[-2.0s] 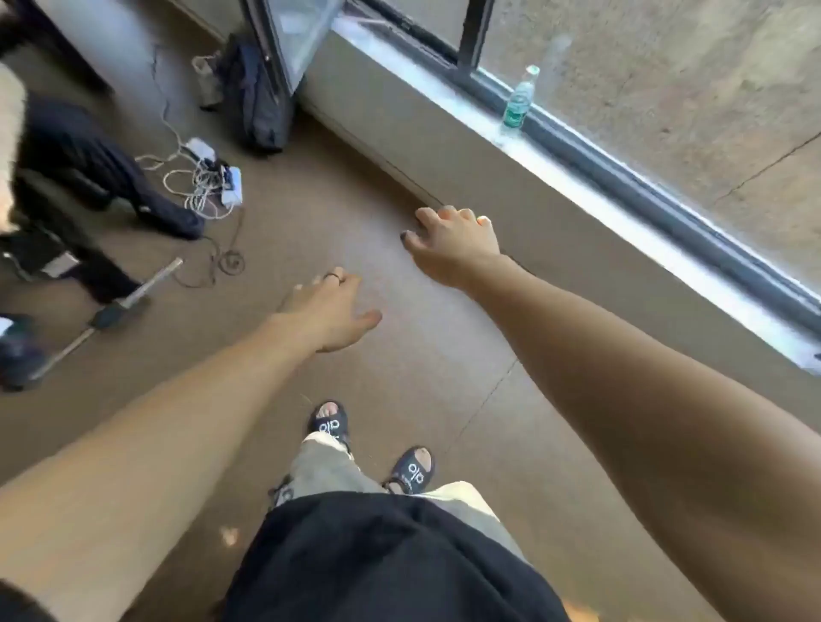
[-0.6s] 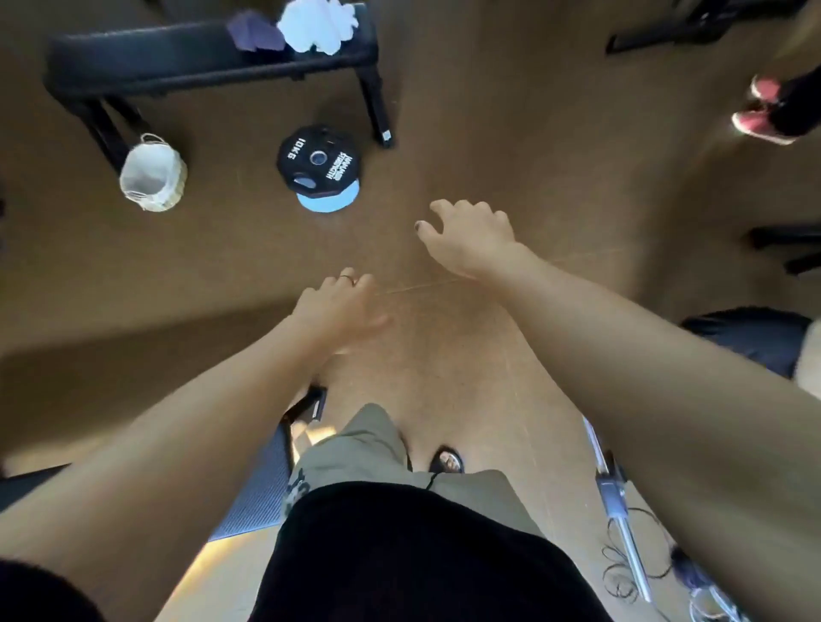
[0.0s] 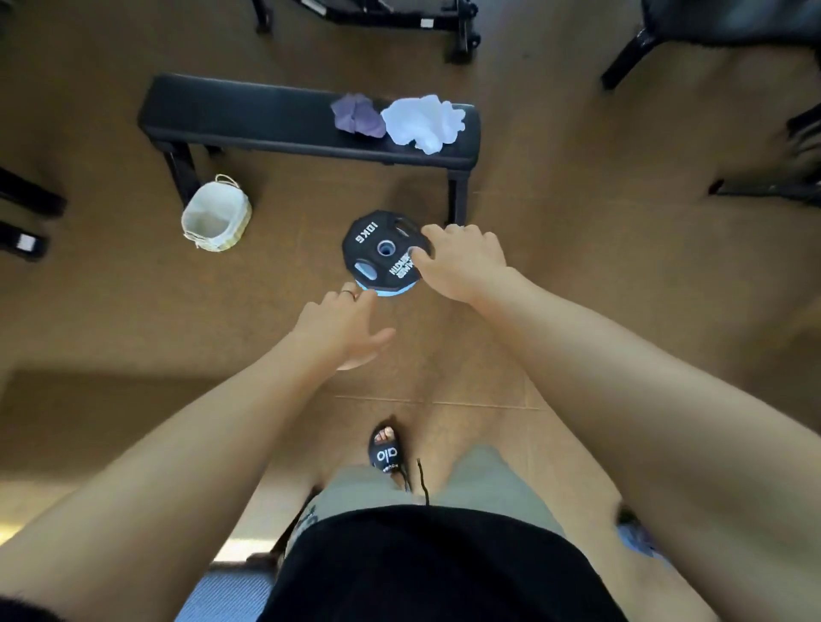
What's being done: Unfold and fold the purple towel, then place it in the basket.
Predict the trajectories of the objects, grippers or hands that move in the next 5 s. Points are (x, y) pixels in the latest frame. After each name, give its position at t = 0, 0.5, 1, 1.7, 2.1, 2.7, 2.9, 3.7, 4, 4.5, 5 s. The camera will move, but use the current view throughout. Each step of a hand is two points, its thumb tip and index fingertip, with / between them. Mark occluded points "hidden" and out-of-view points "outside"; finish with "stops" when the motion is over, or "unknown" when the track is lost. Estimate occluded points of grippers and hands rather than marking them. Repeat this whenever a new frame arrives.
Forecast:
purple towel: (358, 115) (358, 115) (358, 115) (359, 127) (375, 148) (356, 137) (348, 134) (341, 117) (338, 118) (319, 117) (315, 109)
left hand: (391, 325)/(372, 295) (373, 149)/(348, 139) (299, 75)/(280, 75) (309, 68)/(295, 69) (343, 104)/(333, 101) (312, 95)/(309, 101) (301, 94)/(301, 99) (329, 94)/(321, 94) (314, 89)/(315, 94) (297, 81)/(314, 82) (283, 75)/(293, 74)
right hand: (418, 247)/(429, 234) (381, 89)/(386, 87) (302, 34)/(310, 39) (340, 76)/(332, 72) (343, 98)/(343, 104) (311, 91)/(313, 95) (311, 89)/(317, 96) (321, 71)/(324, 80) (325, 69)/(329, 76) (323, 84)/(326, 85) (341, 77)/(333, 76)

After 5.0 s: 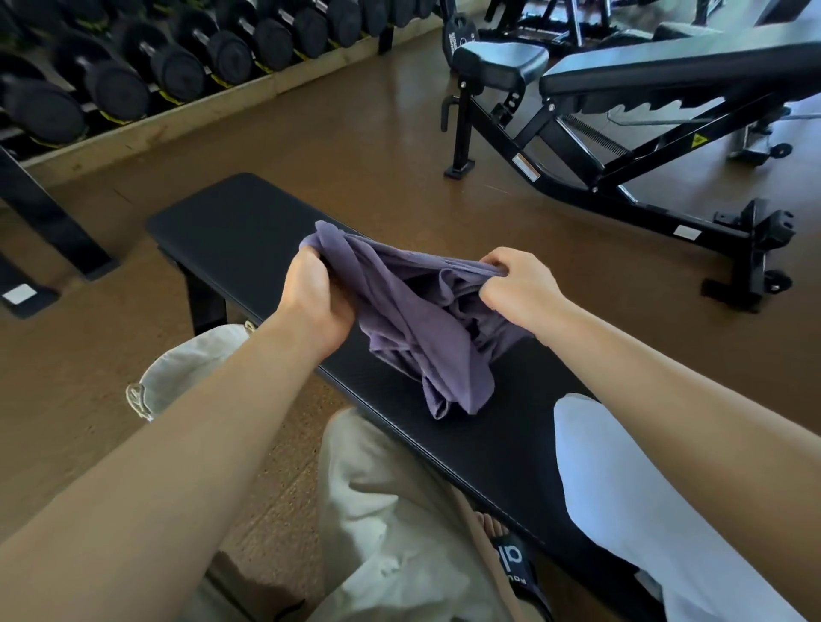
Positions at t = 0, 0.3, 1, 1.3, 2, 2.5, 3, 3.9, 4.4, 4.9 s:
purple towel: (413, 314) (408, 327) (404, 352) (384, 334) (366, 268) (361, 284) (350, 288) (315, 289) (375, 178) (387, 292)
purple towel: hidden hidden hidden hidden (494, 413) (477, 361) stops
left hand: (338, 239)/(366, 244) (346, 240)/(367, 257) (367, 263)/(410, 293) (324, 239)/(357, 265) (325, 190)/(370, 218) (340, 207)/(373, 223) (321, 195)/(340, 241) (278, 272)/(252, 244) (270, 87)/(266, 72) (261, 289)/(268, 276)
right hand: (493, 289)/(474, 277) (508, 300)/(490, 291) (437, 359)/(418, 312) (462, 352)/(472, 346) (467, 367)/(469, 340) (403, 258)/(394, 203) (362, 232)/(360, 217) (359, 267)/(367, 269) (464, 131)/(468, 128) (368, 361)/(375, 358)

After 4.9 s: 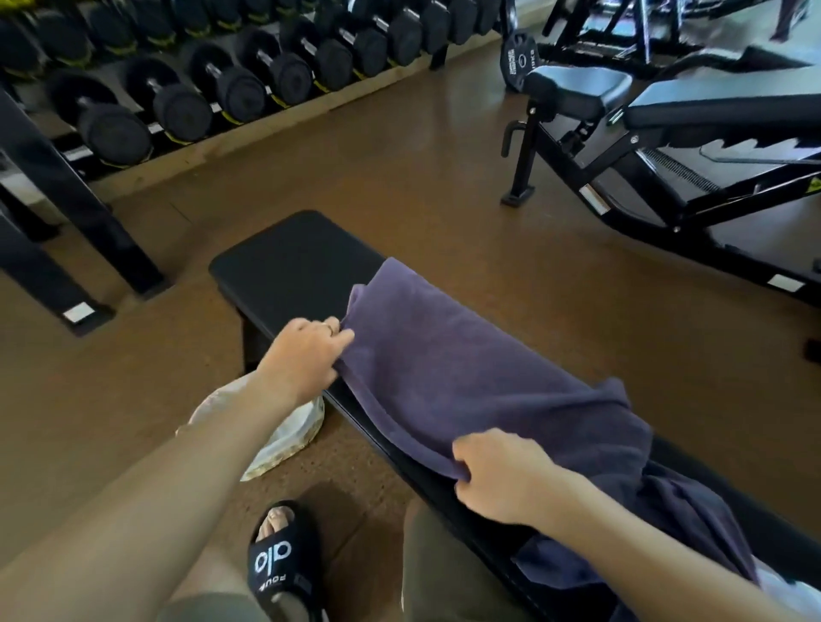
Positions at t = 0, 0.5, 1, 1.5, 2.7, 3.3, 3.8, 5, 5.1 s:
purple towel: (481, 385) (477, 419) (473, 409) (466, 405) (466, 396) (434, 370) (423, 365) stops
left hand: (332, 361)/(340, 345) (325, 324)/(318, 317) (349, 310)/(350, 319) (281, 307)/(282, 310) (295, 311)/(296, 311) (250, 304)/(250, 295) (238, 319)/(238, 304) (424, 487)/(429, 481) (411, 488)/(416, 485)
right hand: (462, 474)/(470, 472) (410, 304)/(415, 294) (387, 257)/(398, 244) (395, 267)/(398, 251) (394, 258)/(382, 243) (383, 237)/(359, 222) (362, 231)/(356, 224) (514, 518)/(508, 474) (515, 519)/(504, 481)

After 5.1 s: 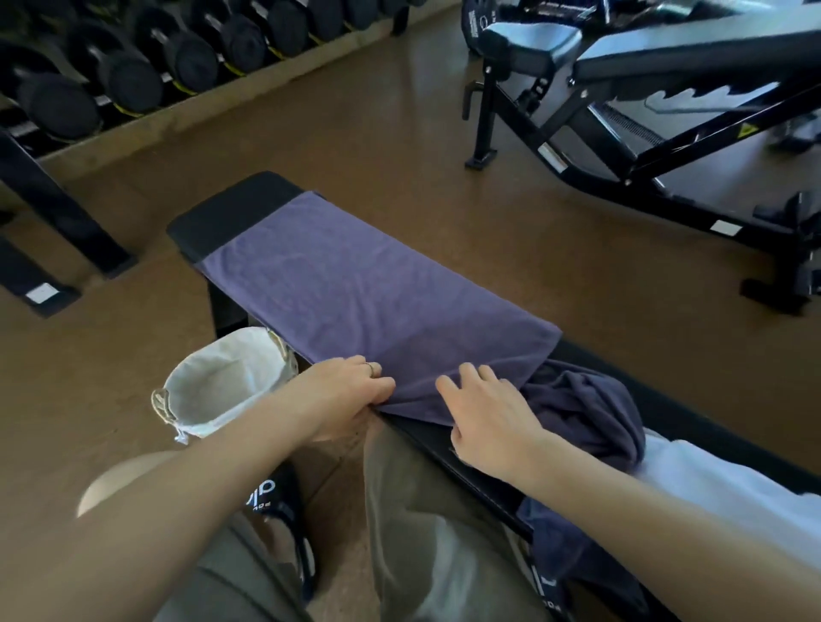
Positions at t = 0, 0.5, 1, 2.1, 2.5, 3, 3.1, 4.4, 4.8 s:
purple towel: (378, 305) (379, 311) (386, 335) (342, 285) (330, 274) (330, 274) (330, 274) (353, 302) (354, 301)
left hand: (365, 404)/(370, 400) (351, 414)/(359, 405) (245, 281)/(220, 291) (173, 241)/(158, 238) (268, 245)/(246, 224) (236, 240)/(200, 230) (237, 241)/(201, 231) (415, 450)/(407, 438) (421, 434)/(416, 424)
right hand: (455, 419)/(447, 389) (435, 446)/(420, 428) (352, 250)/(352, 233) (281, 193)/(287, 174) (276, 216)/(270, 201) (272, 198)/(277, 180) (272, 199)/(277, 181) (498, 299)/(502, 296) (514, 300)/(513, 286)

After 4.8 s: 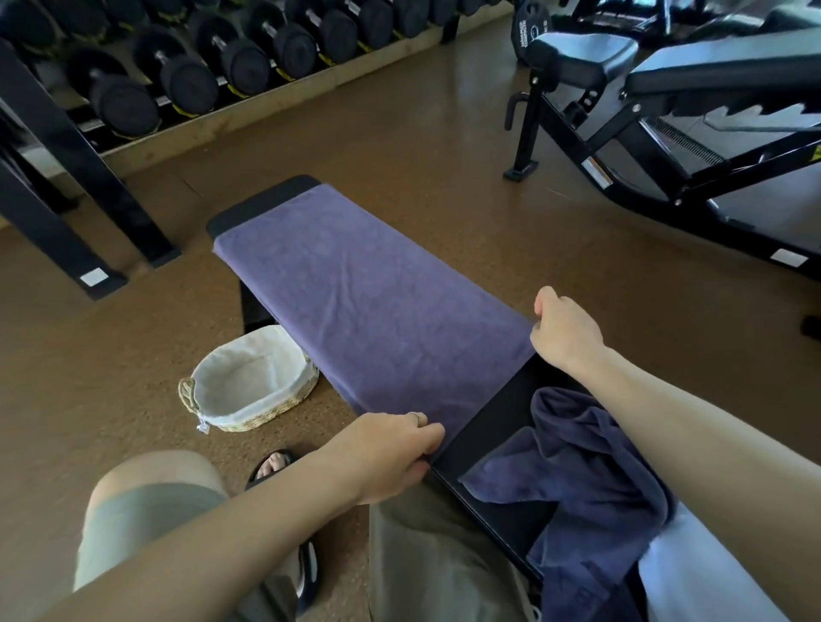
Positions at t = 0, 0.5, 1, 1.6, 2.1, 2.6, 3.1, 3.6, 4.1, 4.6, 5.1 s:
purple towel: (375, 312) (375, 310) (376, 309) (374, 313) (368, 310) (329, 272) (313, 251) (317, 268) (304, 256) (385, 318) (412, 340)
left hand: (431, 456)/(427, 445) (430, 460)/(434, 446) (427, 462)/(432, 441) (433, 462)/(438, 450) (405, 444)/(407, 436) (264, 295)/(273, 296) (212, 221)/(218, 221) (217, 238)/(216, 245) (278, 281)/(275, 296) (307, 349)/(310, 357) (308, 305)/(291, 286)
right hand: (542, 322)/(541, 307) (533, 318)/(538, 315) (537, 317)/(543, 314) (528, 320)/(538, 320) (538, 306)/(541, 303) (425, 219)/(410, 205) (339, 153)/(341, 159) (328, 177)/(337, 184) (375, 220)/(393, 223) (477, 310)/(482, 321) (457, 272)/(464, 266)

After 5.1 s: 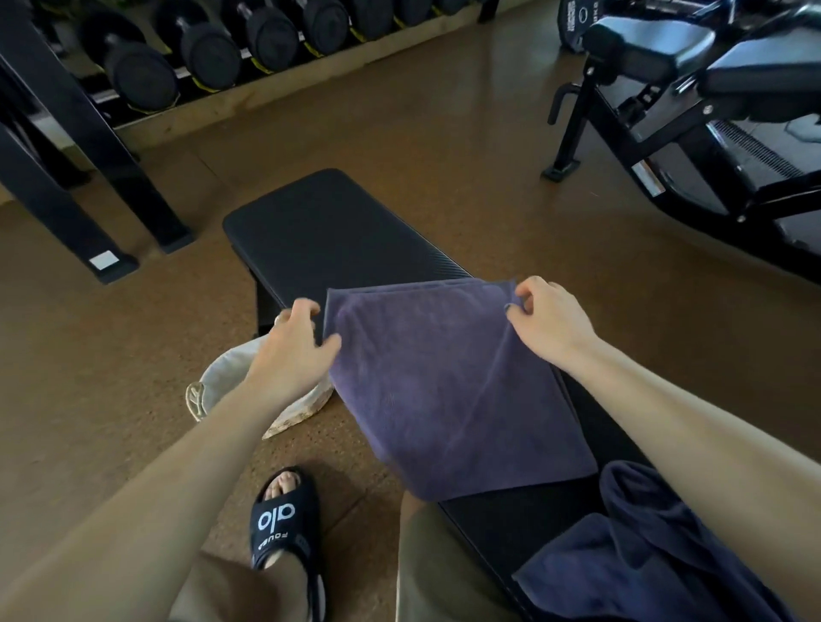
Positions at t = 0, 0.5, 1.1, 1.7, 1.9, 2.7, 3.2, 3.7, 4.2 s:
purple towel: (455, 385) (451, 391) (449, 386) (434, 375) (419, 368) (376, 355) (367, 307) (401, 162) (436, 364)
left hand: (336, 333)/(316, 307) (345, 304)/(343, 296) (332, 287)/(335, 287) (279, 300)/(288, 300) (250, 309)/(253, 309) (188, 271)/(179, 255) (158, 217)/(184, 213) (205, 71)/(223, 53) (291, 404)/(301, 406)
right hand: (510, 303)/(517, 296) (500, 285)/(507, 284) (506, 274)/(501, 271) (534, 239)/(538, 237) (537, 230)/(545, 232) (555, 212)/(561, 185) (566, 163)/(556, 167) (625, 34)/(614, 28) (513, 465)/(508, 463)

